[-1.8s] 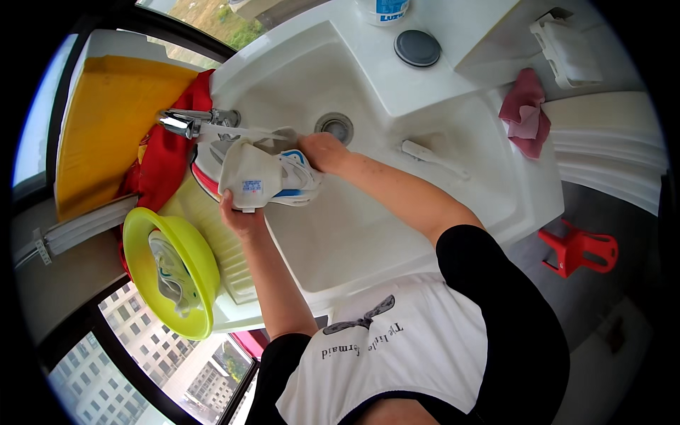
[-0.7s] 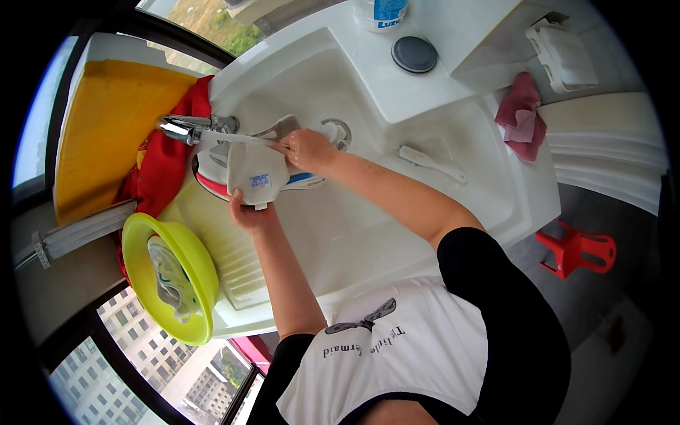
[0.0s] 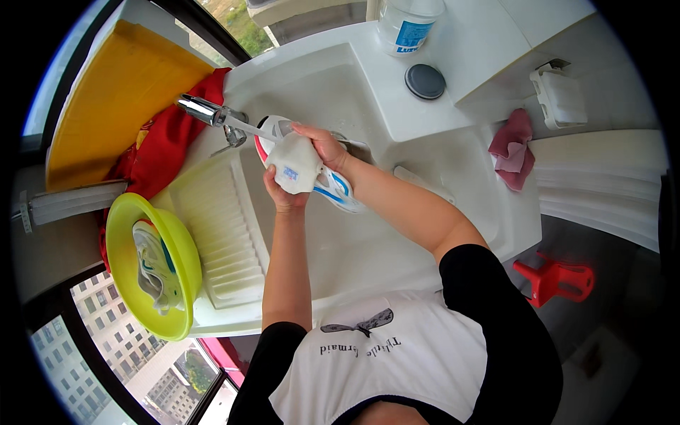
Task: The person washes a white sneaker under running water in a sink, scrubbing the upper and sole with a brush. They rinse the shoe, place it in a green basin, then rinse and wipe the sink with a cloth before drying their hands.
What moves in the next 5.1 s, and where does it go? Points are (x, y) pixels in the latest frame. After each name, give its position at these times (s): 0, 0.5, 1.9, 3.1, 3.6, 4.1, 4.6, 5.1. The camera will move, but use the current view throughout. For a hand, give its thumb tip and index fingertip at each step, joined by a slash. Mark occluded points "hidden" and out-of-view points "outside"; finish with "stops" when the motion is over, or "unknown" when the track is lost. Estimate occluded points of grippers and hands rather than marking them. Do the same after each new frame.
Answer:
white sneaker with blue and rainbow trim: (304, 167) (305, 175) (314, 164) (289, 149) (260, 155) (257, 161) (260, 155) (255, 150)
left hand: (267, 168)/(284, 143) (266, 168)/(283, 145) (264, 156)/(283, 135) (271, 156)/(273, 142) (253, 170)/(245, 157) (253, 171)/(245, 159) (264, 155)/(238, 156) (268, 160)/(228, 156)
right hand: (294, 127)/(279, 137) (286, 130)/(274, 141) (278, 138)/(285, 140) (296, 164)/(303, 162) (304, 172)/(300, 166) (289, 148)/(290, 151) (306, 142)/(297, 144) (306, 138)/(291, 140)

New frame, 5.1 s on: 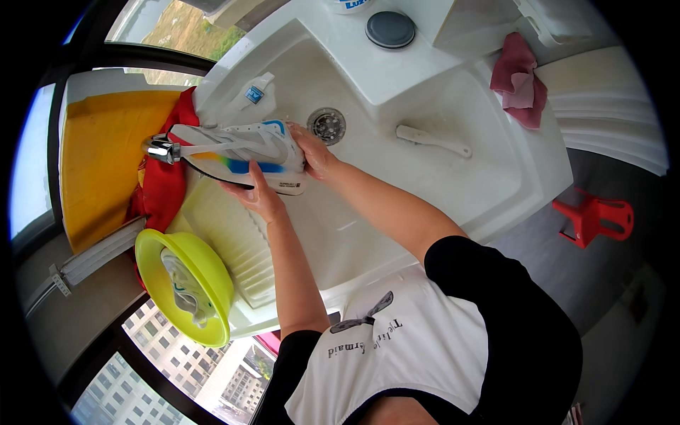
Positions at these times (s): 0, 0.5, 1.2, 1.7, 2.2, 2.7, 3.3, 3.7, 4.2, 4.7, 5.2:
white sneaker with blue and rainbow trim: (242, 154) (254, 152) (253, 146) (261, 124) (274, 107) (272, 97) (291, 96) (276, 96) (278, 98) (281, 100) (259, 109)
left hand: (254, 162)/(218, 169) (267, 162)/(234, 159) (263, 165)/(233, 148) (261, 160)/(240, 147) (285, 147)/(264, 143) (248, 138)/(260, 134) (279, 136)/(271, 133) (294, 148)/(287, 144) (275, 139)/(277, 136) (280, 143)/(273, 131) (274, 157)/(254, 132)
right hand: (290, 125)/(278, 131) (290, 130)/(283, 131) (282, 160)/(283, 167) (294, 158)/(293, 151) (312, 140)/(311, 134) (316, 108)/(305, 103) (311, 95)/(301, 93) (299, 92)/(295, 85) (292, 106)/(297, 85) (302, 98)/(298, 98) (290, 99)/(273, 110)

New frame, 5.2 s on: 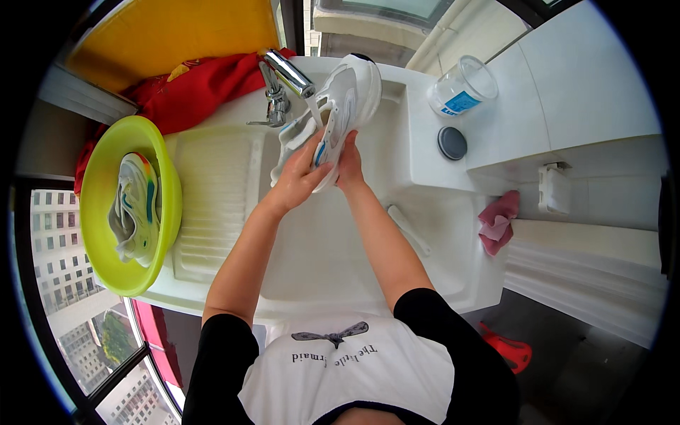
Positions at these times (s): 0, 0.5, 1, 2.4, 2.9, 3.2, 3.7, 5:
white sneaker with blue and rainbow trim: (338, 119) (340, 122) (345, 126) (367, 123) (375, 123) (366, 116) (368, 115) (348, 124)
left hand: (331, 163)/(331, 133) (319, 169)/(316, 161) (323, 145)/(314, 144) (313, 142)/(321, 151) (334, 154)/(338, 145) (328, 154)/(325, 152) (339, 168)/(331, 162) (294, 155)/(317, 146)
right hand: (358, 132)/(330, 127) (354, 133)/(330, 127) (349, 131)/(349, 123) (380, 123)/(373, 117) (381, 132)/(380, 119) (367, 131)/(373, 113) (382, 122)/(372, 111) (361, 129)/(360, 120)

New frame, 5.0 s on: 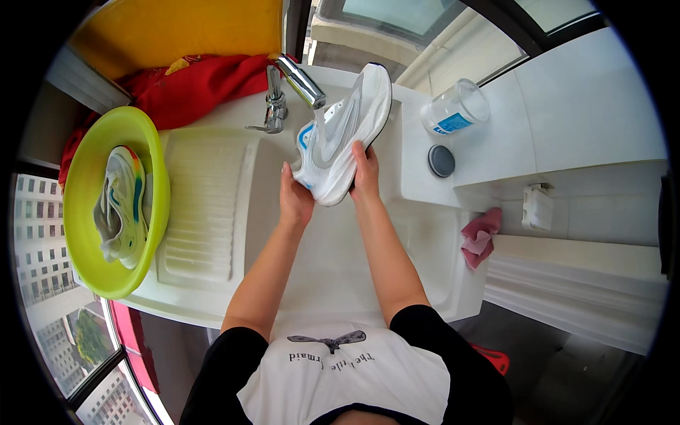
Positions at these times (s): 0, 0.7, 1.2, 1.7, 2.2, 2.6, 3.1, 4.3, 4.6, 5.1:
white sneaker with blue and rainbow trim: (342, 136) (319, 192) (320, 205) (326, 204) (332, 211) (336, 219) (332, 207) (321, 196) stops
left hand: (287, 163)/(309, 155) (324, 164)/(312, 155) (319, 148)/(297, 141) (310, 179)/(297, 160) (304, 182)/(301, 175) (313, 188)/(312, 169) (314, 191)/(307, 191) (311, 151)/(328, 152) (312, 161)/(320, 168) (298, 182)/(295, 166)
right hand: (356, 142)/(353, 133) (331, 189)/(325, 187) (330, 200)/(320, 203) (339, 189)/(316, 194) (342, 198)/(323, 200) (341, 204)/(323, 209) (347, 208)/(329, 209) (333, 194)/(310, 194) (339, 179)/(315, 174) (329, 177)/(310, 177)

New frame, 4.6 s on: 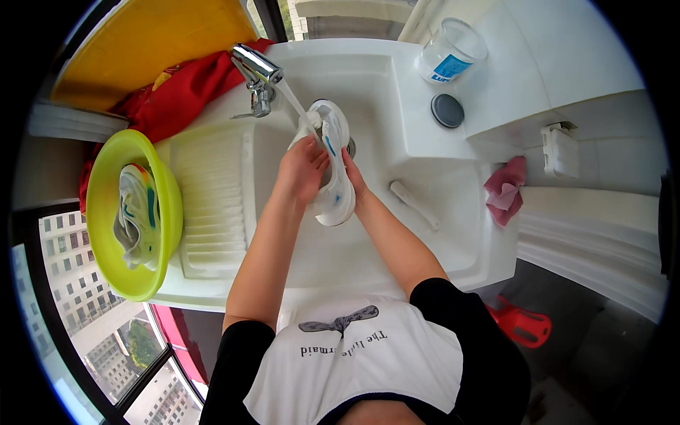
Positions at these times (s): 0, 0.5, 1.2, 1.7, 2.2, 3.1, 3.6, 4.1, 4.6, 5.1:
white sneaker with blue and rainbow trim: (329, 163) (326, 164) (321, 151) (325, 166) (359, 151) (358, 160) (351, 151) (326, 145) (323, 156) (322, 163)
left hand: (307, 135)/(320, 140) (293, 158)/(290, 143) (292, 160)/(291, 148) (296, 170)/(296, 167) (329, 150)/(332, 141) (319, 104)/(331, 115) (316, 77)/(336, 98) (305, 114)/(286, 94) (301, 144)/(301, 136) (293, 151)/(296, 159)
right hand: (344, 147)/(318, 146) (329, 147)/(309, 151) (340, 137)/(310, 141) (335, 154)/(310, 158) (366, 154)/(382, 134) (369, 152)/(370, 148) (368, 134)/(351, 138) (339, 129)/(316, 131) (333, 140)/(308, 142) (339, 152)/(308, 161)

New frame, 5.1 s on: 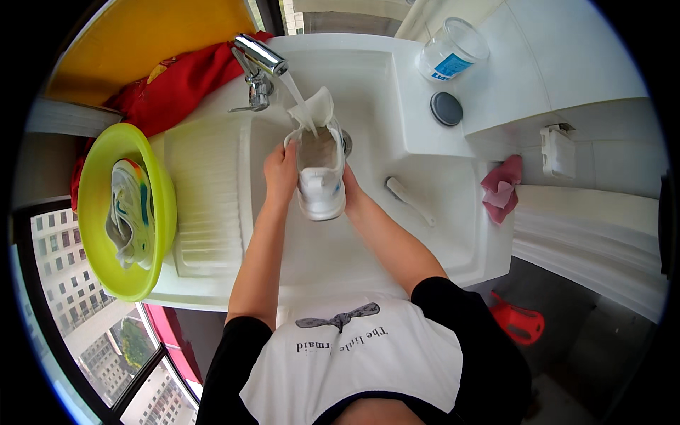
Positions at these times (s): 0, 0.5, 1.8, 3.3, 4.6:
white sneaker with blue and rainbow trim: (320, 157) (317, 164) (338, 113) (326, 134) (313, 158)
left hand: (292, 145)/(294, 153) (289, 151)/(295, 157) (313, 157)/(307, 158) (293, 140)/(296, 115) (298, 177)/(285, 163)
right hand: (337, 147)/(306, 155) (337, 162)/(308, 164) (344, 119)/(345, 108) (326, 136)/(346, 111) (337, 131)/(317, 138)

